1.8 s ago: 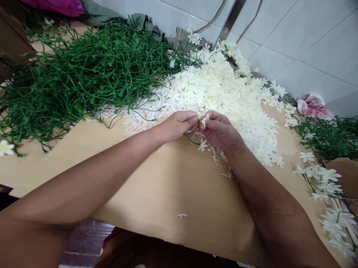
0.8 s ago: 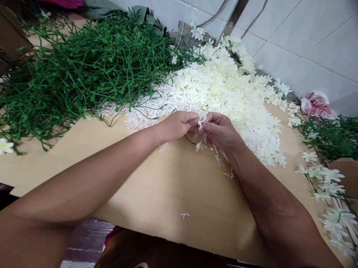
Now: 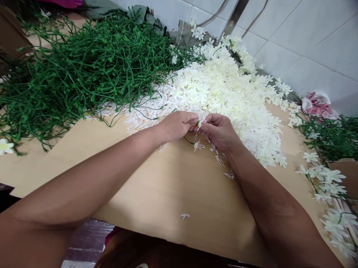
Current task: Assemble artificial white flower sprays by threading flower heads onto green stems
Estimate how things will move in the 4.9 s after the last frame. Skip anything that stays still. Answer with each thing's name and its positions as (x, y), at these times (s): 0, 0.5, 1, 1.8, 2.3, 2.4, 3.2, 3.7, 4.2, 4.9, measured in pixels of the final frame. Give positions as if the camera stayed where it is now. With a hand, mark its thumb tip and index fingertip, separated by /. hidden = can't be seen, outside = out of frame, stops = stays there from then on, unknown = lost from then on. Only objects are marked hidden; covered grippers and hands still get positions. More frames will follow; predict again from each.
left hand: (195, 122)/(190, 131) (193, 124)/(189, 130) (196, 118)/(193, 128) (200, 116)/(193, 127) (200, 118)/(194, 129) (200, 118)/(194, 128) (195, 120)/(190, 128) (198, 118)/(197, 126) (196, 113)/(197, 119) (181, 89)/(183, 98)

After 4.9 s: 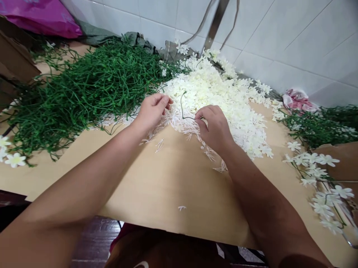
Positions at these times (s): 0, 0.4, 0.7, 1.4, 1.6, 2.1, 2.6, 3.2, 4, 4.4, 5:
thin green stem: (182, 113) (178, 121) (173, 119) (166, 136) (166, 137) (170, 129) (172, 134) (173, 136) stops
white flower head: hidden hidden hidden (202, 114) (204, 115) (193, 115) (190, 118) (189, 120) (191, 120) stops
left hand: (169, 97)/(172, 104) (176, 98)/(178, 105) (168, 94)/(170, 100) (177, 128)/(178, 123) (177, 125)/(178, 123) (186, 116)/(180, 116) (186, 120)/(180, 121) (190, 122)/(181, 123) (187, 118)/(185, 126) (188, 115)/(185, 125) (190, 115)/(186, 125)
right hand: (200, 120)/(196, 124) (197, 123)/(193, 127) (196, 135)/(196, 130) (202, 119)/(200, 117) (198, 119)/(201, 116) (190, 115)/(194, 117) (193, 116)/(195, 119) (189, 118)/(193, 122) (193, 119)/(195, 119) (195, 118)/(198, 120) (195, 118)/(199, 120)

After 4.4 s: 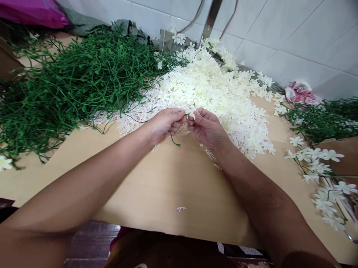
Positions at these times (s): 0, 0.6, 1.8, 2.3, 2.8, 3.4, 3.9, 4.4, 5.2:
white flower head: (190, 116) (190, 116) (189, 120) (188, 119) (194, 120) (191, 119) (190, 122) (189, 124) (191, 118)
left hand: (186, 112)/(182, 122) (188, 112)/(183, 123) (189, 118)/(184, 126) (190, 120)/(183, 127) (191, 118)/(182, 129) (192, 121)/(182, 127) (196, 126)/(185, 130) (191, 130)/(185, 131) (193, 115)/(185, 128)
right hand: (193, 114)/(196, 117) (193, 114)/(198, 117) (187, 125)/(194, 122) (187, 124)/(194, 123) (195, 118)/(198, 122) (191, 123)/(198, 122) (189, 128)/(198, 125) (189, 131)/(196, 127) (192, 122)/(197, 120)

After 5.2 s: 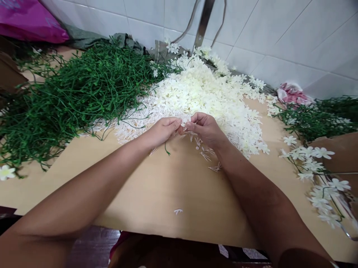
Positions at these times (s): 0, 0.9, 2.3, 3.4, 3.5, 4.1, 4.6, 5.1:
thin green stem: (166, 141) (168, 111) (174, 151) stops
white flower head: (185, 122) hidden (196, 161) stops
left hand: (187, 120)/(180, 132) (163, 93)/(160, 104) (175, 119)/(175, 121) (177, 117)/(174, 118) (177, 117)/(174, 118) (177, 117)/(176, 118) (176, 118)/(178, 116) (179, 120)/(177, 117)
right hand: (185, 126)/(191, 124) (184, 136)/(182, 136) (183, 105)/(179, 106) (180, 119)/(183, 119) (180, 120)/(182, 120) (181, 119)/(182, 122) (180, 123)/(182, 123) (180, 119)/(185, 120)

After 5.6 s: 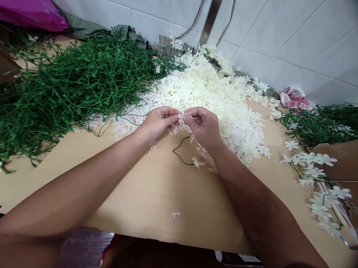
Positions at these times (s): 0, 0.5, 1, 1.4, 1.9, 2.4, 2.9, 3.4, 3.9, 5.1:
thin green stem: (174, 151) (174, 151) (174, 151) (166, 143) (169, 138) (168, 136) (168, 137) (164, 139) (164, 138) (159, 140)
white flower head: (197, 162) (197, 162) (197, 162) (170, 154) (185, 149) (178, 150) (179, 149) (170, 153) (171, 155) (160, 150)
white flower head: (182, 118) (180, 120) (195, 114) (192, 118) (190, 117) (189, 118) (186, 121) (184, 124) (186, 124) (185, 128)
left hand: (182, 118)/(179, 116) (186, 122)/(181, 119) (188, 129)/(183, 130) (176, 129)/(178, 132) (182, 120)/(183, 120) (183, 119)/(182, 120) (182, 121)/(179, 122) (181, 124)/(179, 125) (184, 127)/(182, 123) (182, 128)/(180, 135)
right hand: (181, 117)/(186, 118) (181, 122)/(185, 125) (188, 115)/(196, 115) (190, 121)/(195, 120) (190, 120)/(193, 119) (188, 119)/(192, 119) (182, 125)/(190, 124) (179, 129)/(188, 127) (183, 129)/(191, 125) (181, 132)/(188, 128)

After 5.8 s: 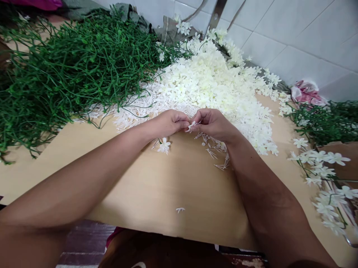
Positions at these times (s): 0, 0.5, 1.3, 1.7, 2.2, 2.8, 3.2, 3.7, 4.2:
left hand: (189, 125)/(187, 131) (186, 128)/(184, 133) (191, 125)/(186, 133) (201, 124)/(185, 130) (197, 124)/(187, 133) (195, 122)/(185, 128) (194, 120)/(181, 127) (191, 108)/(190, 122) (191, 119)/(190, 129)
right hand: (188, 132)/(194, 126) (184, 133)/(192, 128) (192, 127)/(193, 122) (191, 127)/(194, 121) (193, 127)/(195, 123) (189, 128)/(192, 123) (185, 126)/(193, 122) unknown

